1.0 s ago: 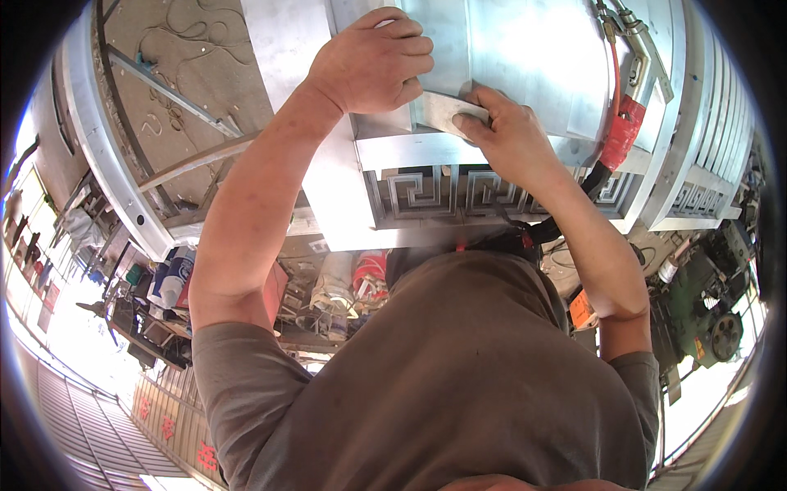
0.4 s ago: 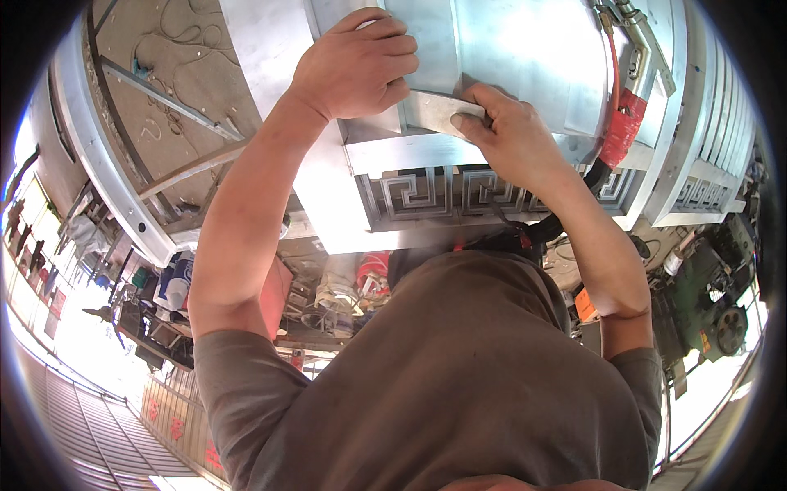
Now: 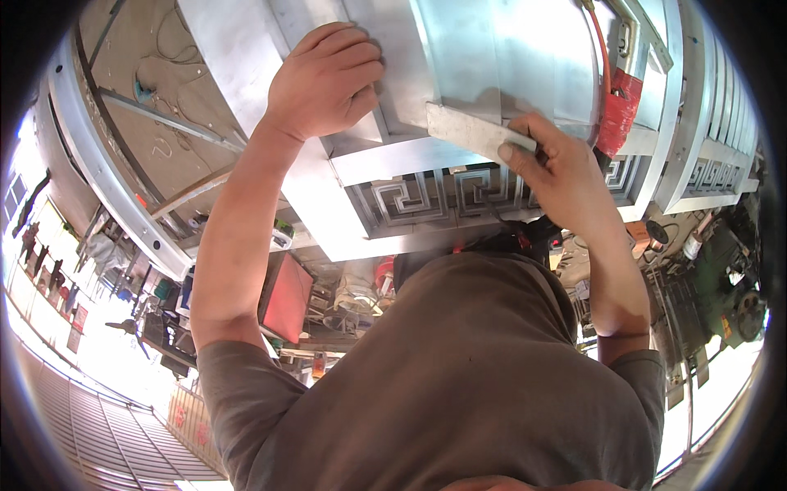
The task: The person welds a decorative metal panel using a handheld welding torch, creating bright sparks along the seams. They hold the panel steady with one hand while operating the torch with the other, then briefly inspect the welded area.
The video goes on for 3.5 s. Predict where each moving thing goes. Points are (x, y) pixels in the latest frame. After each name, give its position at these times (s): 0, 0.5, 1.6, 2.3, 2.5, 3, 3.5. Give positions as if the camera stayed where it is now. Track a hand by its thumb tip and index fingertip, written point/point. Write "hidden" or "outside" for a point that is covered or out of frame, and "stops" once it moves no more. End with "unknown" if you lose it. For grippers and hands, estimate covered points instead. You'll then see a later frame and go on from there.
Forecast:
flat rectangular metal bar: (480, 133) (359, 211) (344, 194) (344, 194) (341, 193) (443, 114) (415, 104)
left hand: (364, 78)/(369, 73) (345, 80)/(355, 68) (370, 76)/(375, 71) (377, 71)/(374, 67) (378, 69)/(375, 65) (379, 68)/(377, 64) (385, 83)/(384, 64)
right hand: (505, 154)/(509, 134) (381, 228)/(370, 206) (645, 112)/(661, 109) (394, 218)/(410, 177) (370, 202)/(379, 185) (481, 115)/(490, 109) (439, 102)/(449, 83)

